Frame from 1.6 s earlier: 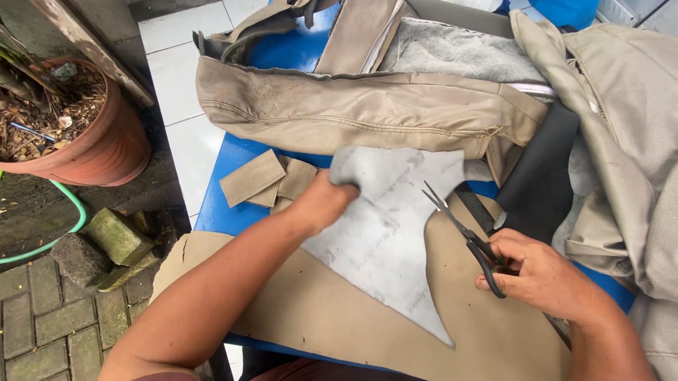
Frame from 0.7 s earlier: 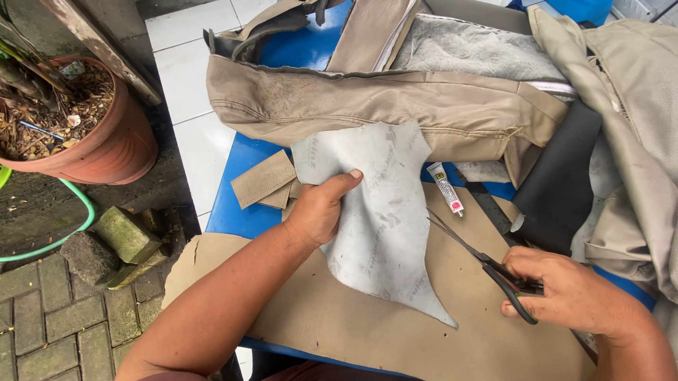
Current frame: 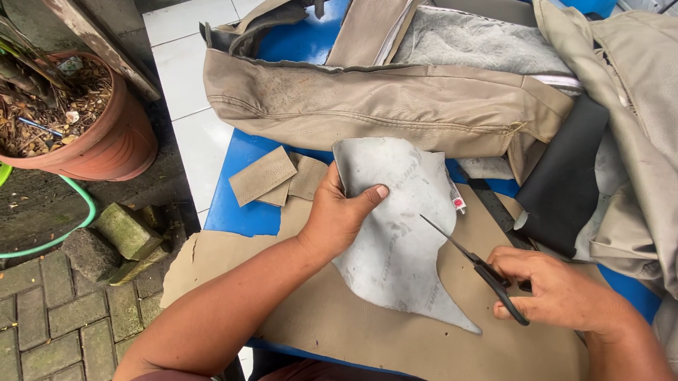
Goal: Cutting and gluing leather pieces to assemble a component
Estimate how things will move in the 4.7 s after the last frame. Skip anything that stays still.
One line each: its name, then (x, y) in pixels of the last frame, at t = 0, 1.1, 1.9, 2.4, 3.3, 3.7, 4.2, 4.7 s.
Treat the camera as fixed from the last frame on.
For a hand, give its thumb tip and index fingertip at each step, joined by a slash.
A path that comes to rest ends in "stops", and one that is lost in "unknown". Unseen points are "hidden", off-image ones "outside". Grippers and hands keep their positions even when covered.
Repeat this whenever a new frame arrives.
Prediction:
black leather piece with pale grey backing: (400, 222) (397, 218) (410, 218) (419, 213) (419, 218) (424, 229) (421, 229) (421, 218)
black-handled scissors: (479, 265) (474, 268) (473, 268) (473, 270) (470, 267) (470, 271) (462, 265) (476, 262)
left hand: (384, 190)/(368, 163) (382, 189)/(366, 156) (386, 197)/(369, 167) (405, 225)/(380, 162) (401, 226)/(382, 158) (412, 227)/(392, 156) (409, 225)/(390, 153) (384, 202)/(393, 173)
right hand: (494, 311)/(513, 294) (480, 315)/(492, 295) (477, 316)/(498, 294) (482, 322)/(494, 291) (477, 319)/(497, 296) (474, 321)/(494, 294) (473, 315)/(497, 294) (487, 310)/(491, 294)

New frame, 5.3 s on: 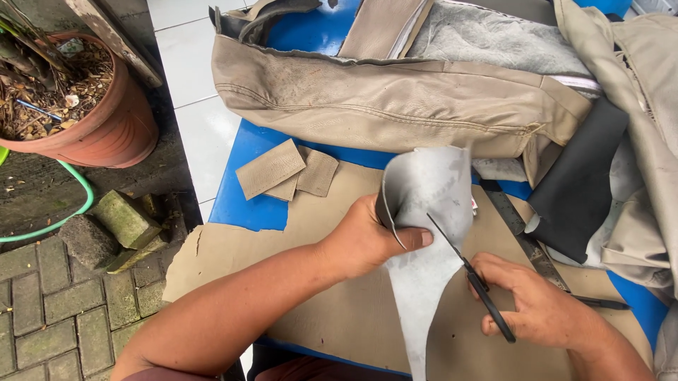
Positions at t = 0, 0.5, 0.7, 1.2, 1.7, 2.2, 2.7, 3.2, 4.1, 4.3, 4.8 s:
black leather piece with pale grey backing: (429, 224) (431, 233) (431, 231) (434, 232) (425, 236) (433, 239) (433, 239) (440, 231) (442, 234) stops
left hand: (428, 240)/(419, 226) (429, 237)/(411, 205) (428, 237)/(412, 201) (434, 246)/(416, 213) (424, 224)/(413, 195) (428, 226)/(411, 202) (430, 228)/(412, 204) (432, 226)/(415, 235) (434, 226)/(413, 231) (434, 227)/(416, 230) (431, 227)/(411, 235)
right hand: (475, 325)/(481, 304) (472, 325)/(486, 301) (460, 319)/(482, 302) (457, 325)/(475, 296) (465, 316)/(476, 300) (454, 312)/(477, 297) (451, 311)/(467, 294) (490, 314)/(457, 289) (465, 324)/(479, 304) (458, 318)/(468, 304) (457, 316)/(453, 298)

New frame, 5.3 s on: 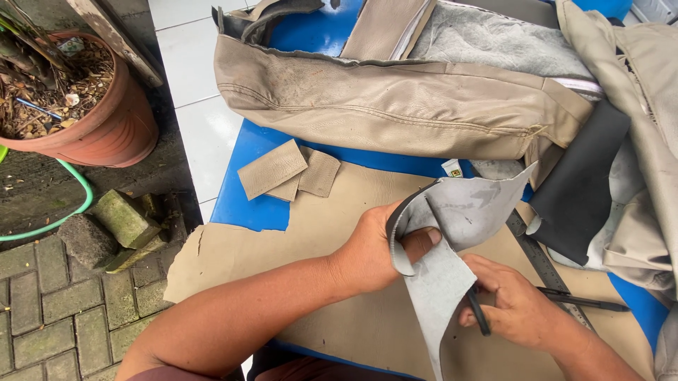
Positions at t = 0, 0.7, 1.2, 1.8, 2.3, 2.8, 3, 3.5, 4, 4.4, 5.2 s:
black-handled scissors: (470, 290) (470, 276) (469, 275) (472, 286) (470, 288) (470, 277) (468, 273) (463, 283) (468, 276) stops
left hand: (435, 235)/(422, 235) (427, 210)/(411, 227) (427, 211)/(392, 225) (441, 235)/(415, 243) (442, 237)/(418, 241) (436, 227)/(420, 231) (435, 226)/(408, 232) (429, 226)/(414, 229) (413, 194)/(413, 215) (435, 230)/(429, 230) (430, 217)/(403, 225)
right hand: (452, 316)/(452, 301) (488, 326)/(478, 309) (479, 320)/(474, 308) (464, 323)/(457, 300) (456, 317)/(447, 293) (459, 306)/(458, 298) (467, 319)/(471, 305) (448, 306)/(447, 290) (465, 323)/(456, 304) (485, 320)/(475, 308) (476, 320)/(478, 306)

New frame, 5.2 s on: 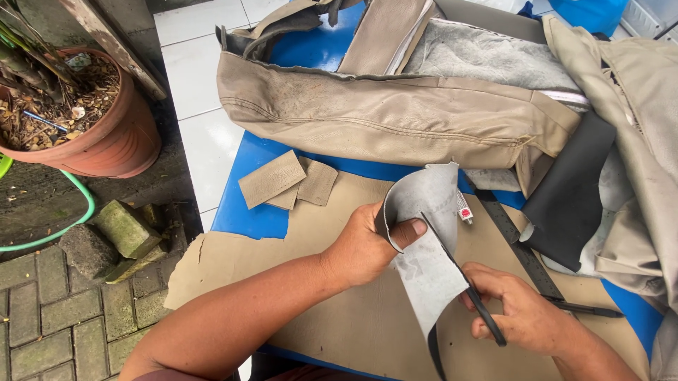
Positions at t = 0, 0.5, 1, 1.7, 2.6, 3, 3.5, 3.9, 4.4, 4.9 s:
black leather piece with pale grey backing: (426, 243) (431, 252) (429, 253) (429, 243) (421, 236) (428, 243) (436, 253) (432, 252) (438, 260) (441, 266)
black-handled scissors: (466, 284) (465, 284) (463, 293) (457, 269) (474, 284) (471, 277) (465, 283) (462, 284) stops
left hand: (423, 225)/(398, 233) (430, 227)/(409, 242) (429, 228)/(413, 240) (418, 214)/(415, 218) (392, 193)/(408, 195) (423, 231)/(432, 216) (432, 241)/(406, 249) (426, 233)/(407, 243) (427, 247)/(406, 248) (435, 259)/(402, 255)
right hand: (469, 325)/(473, 313) (460, 326)/(450, 304) (445, 316)/(435, 292) (454, 314)/(468, 306) (493, 331)/(488, 311) (482, 320)/(447, 299) (468, 325)/(451, 303) (450, 315)/(461, 304) (456, 331)/(462, 307) (452, 334)/(451, 309)

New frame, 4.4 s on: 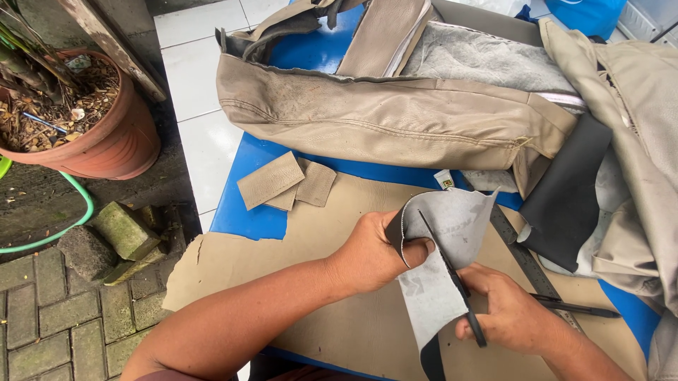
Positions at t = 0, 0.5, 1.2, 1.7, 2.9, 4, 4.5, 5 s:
black leather piece with pale grey backing: (436, 259) (439, 265) (427, 260) (428, 267) (419, 261) (424, 278) (413, 268) (414, 269)
left hand: (426, 246)/(405, 248) (433, 258)/(401, 254) (423, 233)/(421, 233) (433, 251)/(415, 253) (425, 236)/(403, 249) (436, 263)/(425, 265) (394, 232)/(415, 222) (395, 229)/(401, 231)
right hand: (455, 330)/(461, 306) (451, 333)/(450, 308) (456, 323)/(460, 300) (465, 324)/(457, 301) (480, 331)/(463, 311) (444, 335)/(429, 292) (455, 320)/(468, 303) (459, 326)/(468, 316)

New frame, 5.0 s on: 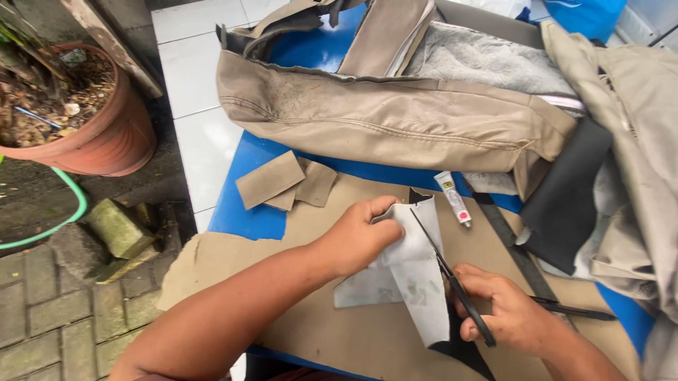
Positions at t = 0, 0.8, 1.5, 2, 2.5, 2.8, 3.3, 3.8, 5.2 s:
black leather piece with pale grey backing: (413, 270) (420, 271) (429, 273) (426, 283) (420, 278) (427, 280) (426, 282) (426, 285) (429, 288)
black-handled scissors: (451, 278) (455, 283) (450, 278) (454, 289) (452, 282) (460, 284) (455, 285) (455, 286) (461, 292)
left hand: (394, 229)/(400, 232) (424, 252)/(420, 249) (432, 261)/(412, 261) (431, 269)/(417, 266) (421, 242)/(406, 248) (433, 245)/(423, 254) stops
right hand: (458, 328)/(465, 318) (449, 324)/(415, 283) (444, 306)/(417, 277) (459, 342)/(426, 292) (459, 333)/(461, 311) (469, 336)/(423, 276) (448, 337)/(430, 291) (449, 337)/(433, 296) (470, 341)/(438, 299)

